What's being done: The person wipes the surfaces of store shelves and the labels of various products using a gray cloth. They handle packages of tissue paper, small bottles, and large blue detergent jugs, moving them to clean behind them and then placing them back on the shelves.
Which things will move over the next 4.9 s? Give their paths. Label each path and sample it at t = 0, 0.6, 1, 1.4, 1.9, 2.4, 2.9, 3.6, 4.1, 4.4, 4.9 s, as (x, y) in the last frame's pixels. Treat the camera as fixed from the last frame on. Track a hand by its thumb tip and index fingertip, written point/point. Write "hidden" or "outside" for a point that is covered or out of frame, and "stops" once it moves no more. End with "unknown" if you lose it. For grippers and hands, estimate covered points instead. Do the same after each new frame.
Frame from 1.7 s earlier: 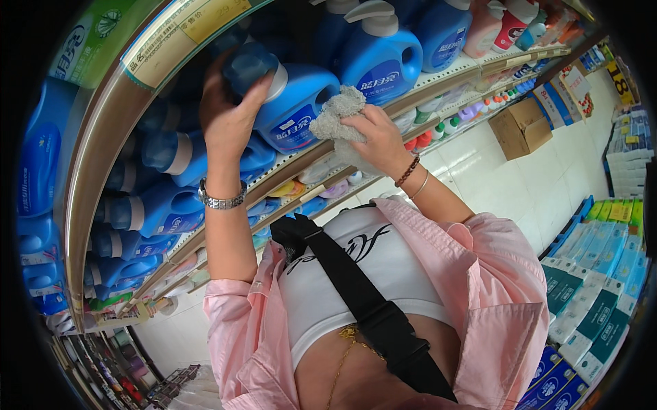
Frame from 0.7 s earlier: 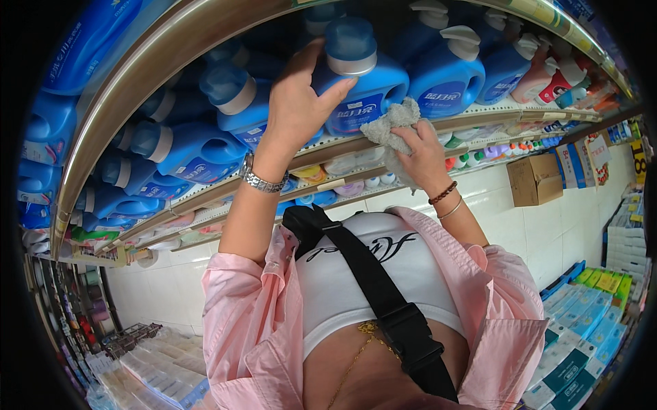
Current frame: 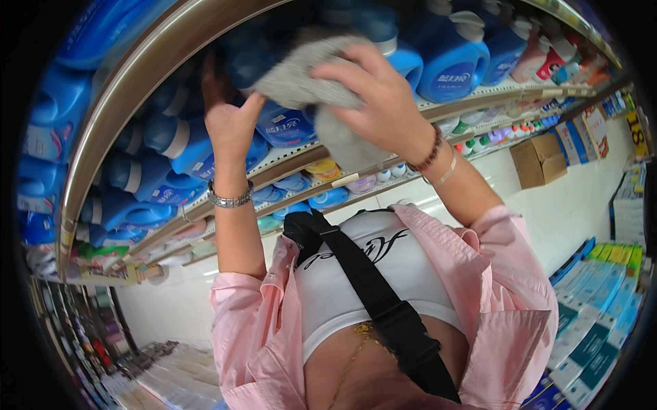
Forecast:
gray cloth: (323, 92) (276, 111) (322, 135) (304, 138) (395, 131) (392, 138) (443, 131) (507, 112) (471, 121) (441, 131) (433, 138)
large blue detergent jug: (277, 118) (287, 107) (293, 100) (292, 99) (294, 108) (295, 107) (283, 114) (280, 116) (277, 120) (280, 119) (287, 113)
left hand: (265, 84)/(220, 55) (264, 97)/(244, 73) (268, 98)/(242, 68) (274, 86)/(242, 73) (277, 91)/(243, 72) (268, 92)/(235, 76) (247, 99)/(221, 86) (239, 83)/(206, 81) (228, 91)/(198, 89) (235, 86)/(204, 86) (262, 75)/(222, 76)
right hand: (333, 103)/(320, 77) (266, 95)/(260, 64) (321, 152)/(308, 140) (301, 155)/(280, 150) (403, 123)/(406, 105) (395, 138)/(396, 122) (449, 124)/(456, 110) (528, 100)/(534, 103) (484, 109)/(492, 106) (443, 129)/(452, 118) (435, 131)/(444, 118)

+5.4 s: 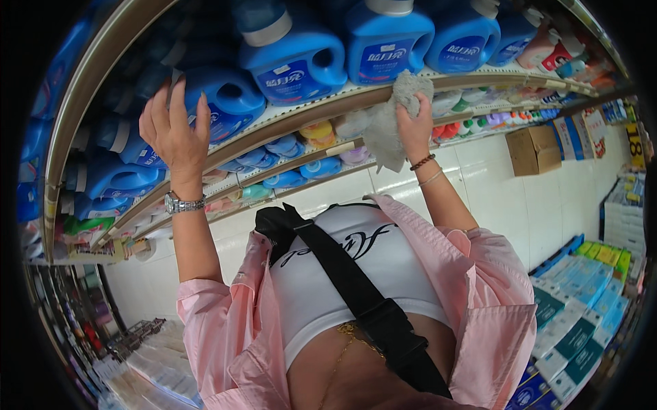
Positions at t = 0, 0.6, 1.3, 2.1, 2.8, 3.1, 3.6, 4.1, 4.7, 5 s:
gray cloth: (393, 123) (314, 140) (376, 108) (407, 99) (417, 132) (420, 133) (416, 133) (401, 91) (399, 86) (394, 85)
large blue detergent jug: (388, 43) (388, 43) (388, 43) (392, 38) (412, 56) (416, 58) (419, 56) (413, 35) (427, 29) (462, 14)
left hand: (202, 94)/(182, 76) (186, 88)/(158, 71) (334, 50)/outside outside outside outside outside outside outside outside
right hand: (400, 105)/(414, 93) (309, 135)/(321, 117) (378, 114)/(389, 89) (406, 98)/(421, 63) (403, 97)/(408, 84) (404, 97)/(408, 85) (402, 99)/(406, 85) (400, 101)/(410, 74) stops

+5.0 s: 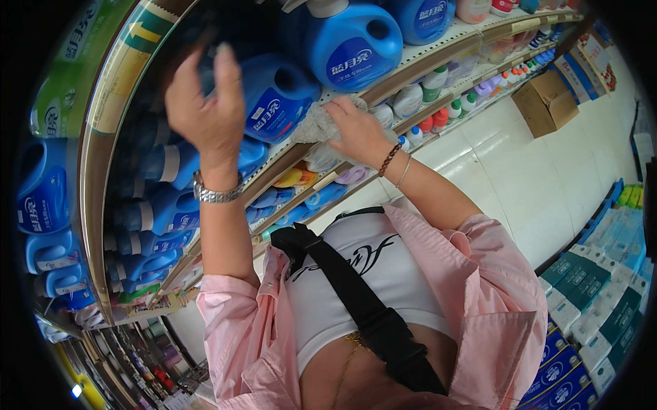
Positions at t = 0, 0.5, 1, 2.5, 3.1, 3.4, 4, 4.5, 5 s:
gray cloth: (320, 125) (318, 124) (326, 127) (320, 131) (383, 175) (402, 189) (423, 195) (435, 184) (433, 174)
blue detergent bottle with white pump: (354, 47) (354, 46) (358, 49) (349, 52) (360, 77) (366, 85) (343, 102) (389, 94) (403, 80)
left hand: (235, 53)/(207, 37) outside (363, 29)/(337, 6) (321, 23)/(303, 17) (245, 34)/(265, 31) (238, 40)/(261, 41) (272, 46)/(305, 52) (284, 48)/(304, 48) (309, 22)/(332, 14)
right hand: (333, 140)/(328, 108) (331, 141)/(325, 107) (335, 143)/(329, 108) (335, 141)/(330, 106) (388, 160)/(394, 107) (407, 174)/(423, 93) (393, 189)/(430, 71) (465, 114)/(464, 74) (464, 117)/(440, 105)

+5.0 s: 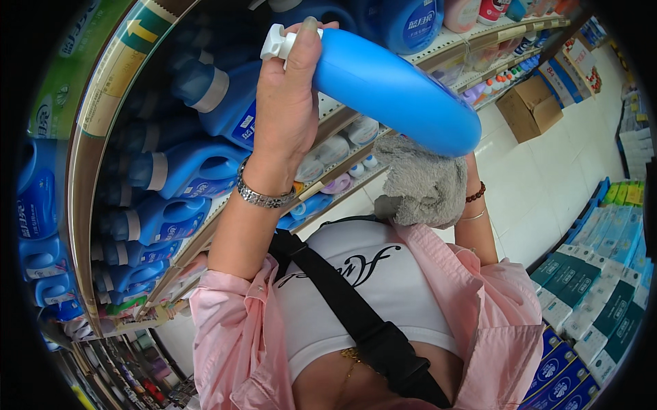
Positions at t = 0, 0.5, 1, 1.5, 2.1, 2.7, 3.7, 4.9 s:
gray cloth: (421, 182) (423, 188) (421, 200) (418, 204) (415, 209) (408, 214) (430, 230) (442, 239)
blue detergent bottle with white pump: (392, 90) (410, 85) (418, 129) (417, 178) (383, 142) (401, 141) (466, 179) (475, 189)
blue detergent bottle with white pump: (323, 14) (323, 14) (323, 14) (323, 14) (323, 14) (323, 14) (328, 50) (422, 109)
left hand: (306, 30)/(326, 24) outside (351, 78)/(347, 82) (366, 148)/(372, 144) (349, 123)/(324, 92) (383, 116)/(367, 90) (322, 9)/(296, 6) outside/(413, 10)
right hand: (451, 126)/(428, 114) (443, 128)/(410, 119) (473, 143)/(451, 122) (473, 175)/(466, 147) (426, 171)/(412, 147) (430, 174)/(408, 149) (481, 208)/(454, 183) (483, 218)/(462, 193)

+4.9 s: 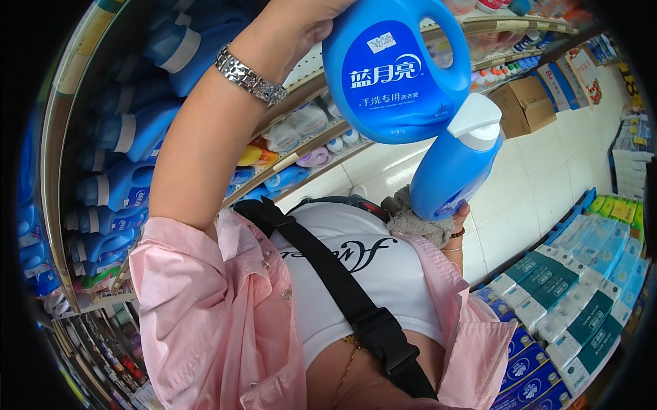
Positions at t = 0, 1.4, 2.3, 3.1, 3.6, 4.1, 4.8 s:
gray cloth: (416, 221) hidden (400, 197) (396, 188) (371, 151) (340, 127) (337, 120)
blue detergent bottle with white pump: (456, 172) hidden (417, 132) (407, 119) (350, 59) (318, 21) (331, 10)
blue detergent bottle with white pump: (395, 70) (310, 9) (307, 10) (291, 6) (291, 6) hidden hidden
left hand: outside outside outside (401, 122)/(380, 66) (348, 20)/(322, 4) outside outside

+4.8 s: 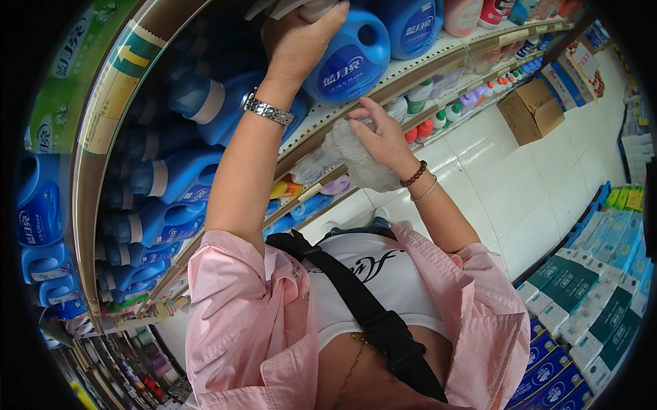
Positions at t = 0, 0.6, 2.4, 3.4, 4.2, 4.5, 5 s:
gray cloth: (359, 156) (364, 154) (367, 149) (423, 54) (432, 113) (394, 119) (289, 192)
left hand: (345, 2)/(328, 3) (354, 18)/(339, 12) (342, 60)/(281, 26) (337, 69)/(282, 39) (298, 170)/(285, 143) (224, 238)/(215, 230) (203, 294)/(196, 287)
right hand: (354, 124)/(362, 100) (360, 123)/(363, 100) (365, 122)/(370, 90) (446, 29)/(456, 22) (457, 74)/(459, 70) (414, 88)/(412, 84) (285, 164)/(297, 154)

